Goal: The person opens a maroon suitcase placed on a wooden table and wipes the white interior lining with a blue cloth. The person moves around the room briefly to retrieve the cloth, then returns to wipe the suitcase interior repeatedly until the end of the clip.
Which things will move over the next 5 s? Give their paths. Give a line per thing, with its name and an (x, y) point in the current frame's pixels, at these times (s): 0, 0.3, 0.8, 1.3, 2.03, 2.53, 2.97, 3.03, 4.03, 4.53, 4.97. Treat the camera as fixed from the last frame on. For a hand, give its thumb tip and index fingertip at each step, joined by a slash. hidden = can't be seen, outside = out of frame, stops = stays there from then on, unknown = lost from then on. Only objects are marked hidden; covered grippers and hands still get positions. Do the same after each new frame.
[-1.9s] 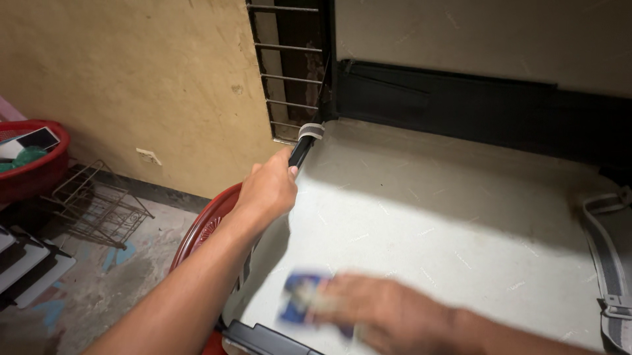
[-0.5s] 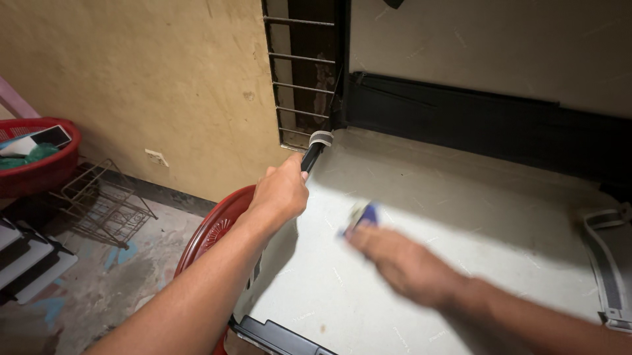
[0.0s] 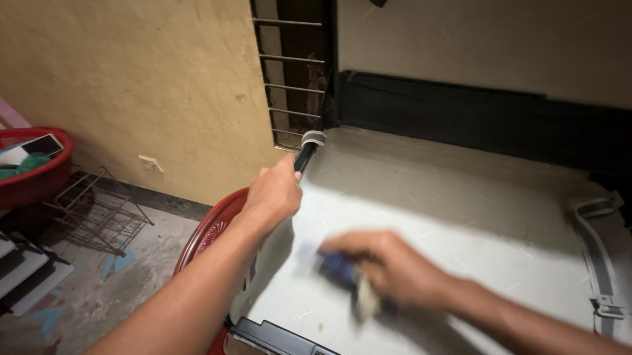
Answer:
blue and beige cloth: (351, 279) (323, 317) (415, 187) (404, 307) (436, 256) (526, 331) (530, 307) (530, 303) (537, 256) (520, 195) (411, 172)
left hand: (298, 174)/(296, 164) (298, 174)/(297, 168) (297, 173)/(295, 167) (303, 176)/(296, 156) (311, 179)/(297, 162) (320, 185)/(300, 150) (321, 188)/(299, 153) (321, 188)/(298, 153) (378, 214)/(346, 179) (372, 210)/(339, 174) (370, 210)/(336, 171)
right hand: (357, 269)/(324, 251) outside (430, 212)/(408, 196) (452, 306)/(430, 289) (444, 272)/(438, 271) (578, 349)/(548, 319) unknown

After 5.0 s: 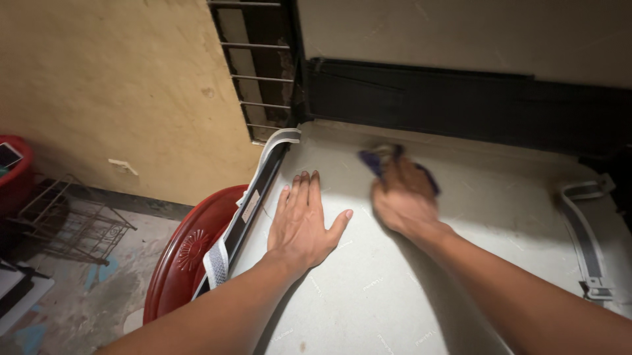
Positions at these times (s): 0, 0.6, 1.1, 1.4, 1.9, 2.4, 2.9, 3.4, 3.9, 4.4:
blue and beige cloth: (390, 166) (376, 198) (446, 207) (412, 200) (353, 250) (361, 264) (313, 229) (329, 168) (337, 202) (337, 155)
left hand: (347, 212)/(310, 172) (330, 204)/(318, 188) (326, 206)/(316, 188) (325, 205)/(315, 187) (316, 204)/(315, 185) (367, 236)/(340, 195) (394, 241)/(346, 199) (374, 190)/(360, 161) (373, 243)/(339, 195) (359, 174)/(321, 148)
right hand: (385, 184)/(389, 164) (408, 204)/(393, 189) (481, 186)/(488, 182) (410, 202)/(415, 179) (357, 245)/(349, 221) (375, 251)/(374, 239) (422, 208)/(418, 204) (427, 205)/(422, 202) (430, 201)/(425, 200) (431, 201)/(426, 200)

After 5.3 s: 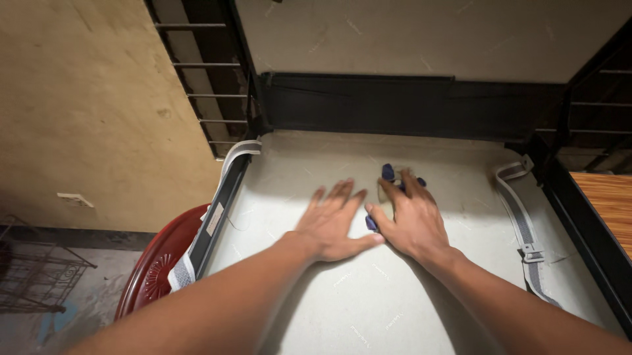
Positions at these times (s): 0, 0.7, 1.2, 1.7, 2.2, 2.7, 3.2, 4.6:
blue and beige cloth: (393, 191) (469, 193) (372, 194) (392, 191) (385, 207) (355, 215) (450, 207) (350, 218)
left hand: (375, 237)/(360, 189) (323, 206)/(300, 180) (321, 207)/(304, 180) (317, 206)/(304, 179) (316, 205)/(303, 179) (308, 203)/(304, 180) (312, 205)/(301, 182) (291, 203)/(294, 184)
right hand: (375, 205)/(384, 180) (460, 194)/(472, 180) (377, 211)/(370, 212) (393, 180)/(377, 182) (404, 203)/(416, 186) (341, 221)/(335, 198) (446, 183)/(444, 173) (356, 188)/(336, 196)

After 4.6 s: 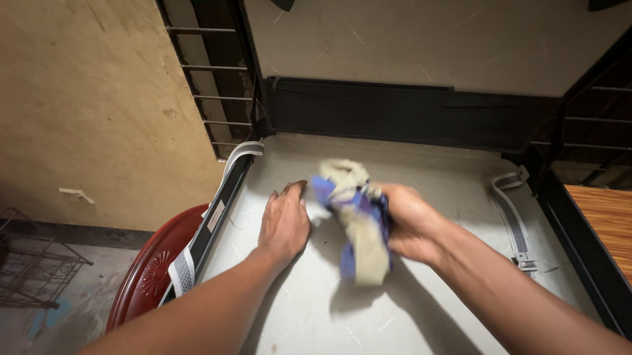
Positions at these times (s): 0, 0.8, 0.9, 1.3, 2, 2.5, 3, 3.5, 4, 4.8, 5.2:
blue and beige cloth: (355, 219) (321, 336) (320, 298) (324, 214) (304, 333) (321, 232) (336, 209) (348, 194) (301, 212) (376, 227) (357, 224)
left hand: (298, 203)/(301, 185) (286, 209)/(284, 196) (285, 209)/(284, 195) (285, 209)/(283, 197) (283, 209)/(281, 196) (282, 209)/(282, 197) (282, 209)/(282, 197) (283, 209)/(281, 195) (277, 214)/(281, 197) (278, 210)/(282, 196) (278, 208)/(281, 196)
right hand: (363, 190)/(343, 198) (338, 339)/(310, 321) (335, 295)/(312, 277) (337, 218)/(329, 207) outside/(297, 336) (329, 230)/(315, 210) (356, 205)/(350, 193) (309, 200)/(332, 169) (315, 233)/(299, 217) (417, 173)/(399, 168) (335, 224)/(352, 191)

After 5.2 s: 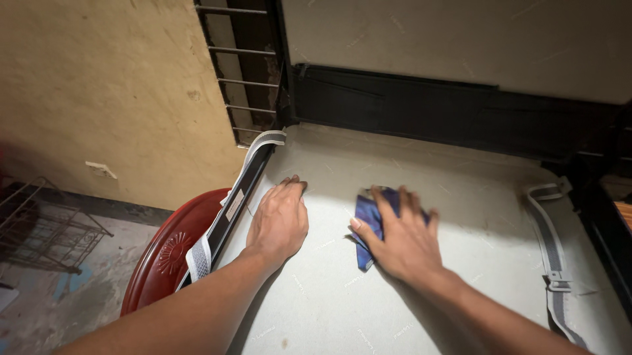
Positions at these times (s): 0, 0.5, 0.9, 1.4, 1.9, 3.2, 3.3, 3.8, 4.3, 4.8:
blue and beige cloth: (377, 223) (321, 311) (431, 199) (395, 229) (311, 293) (316, 163) (296, 161) (272, 228) (233, 339) (307, 226)
left hand: (296, 200)/(299, 187) (295, 202)/(299, 187) (296, 202)/(300, 188) (295, 202)/(299, 188) (293, 202)/(298, 187) (287, 204)/(285, 176) (286, 203)/(278, 174) (279, 195)/(281, 171) (283, 208)/(283, 191) (298, 209)/(286, 184)
right hand: (354, 221)/(373, 188) (340, 322)/(309, 301) (426, 197)/(419, 166) (417, 198)/(427, 181) (314, 313)/(295, 276) (324, 172)/(320, 154) (305, 170)/(298, 149) (277, 215)/(271, 200) (262, 335)/(224, 323) (331, 239)/(308, 227)

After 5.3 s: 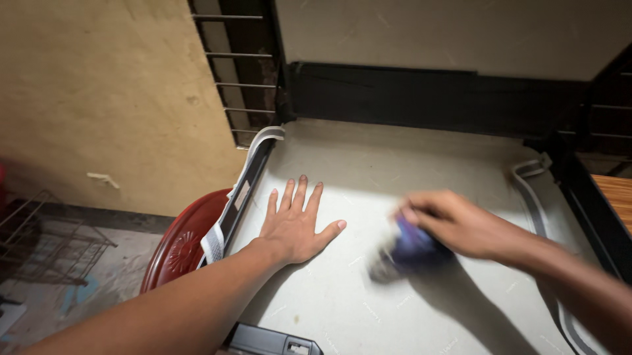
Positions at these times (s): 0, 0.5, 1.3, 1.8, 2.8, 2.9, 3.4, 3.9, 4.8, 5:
blue and beige cloth: (410, 250) outside (395, 240) (350, 299) (420, 316) (461, 330) (523, 345) (430, 221) hidden hidden
left hand: (341, 224)/(316, 184) (345, 208)/(327, 173) (332, 198)/(328, 173) (331, 196)/(327, 174) (329, 195)/(324, 172) (329, 195)/(324, 172) (330, 195)/(324, 173) (329, 195)/(324, 173) (328, 196)/(321, 172) (329, 196)/(316, 168)
right hand: (408, 219)/(399, 222) outside/(497, 350) (392, 206)/(396, 204) (353, 314)/(324, 298) (430, 332)/(412, 307) (468, 352)/(450, 317) (533, 342)/(520, 319) (442, 207)/(432, 203) (439, 183)/(452, 168) (409, 184)/(413, 173)

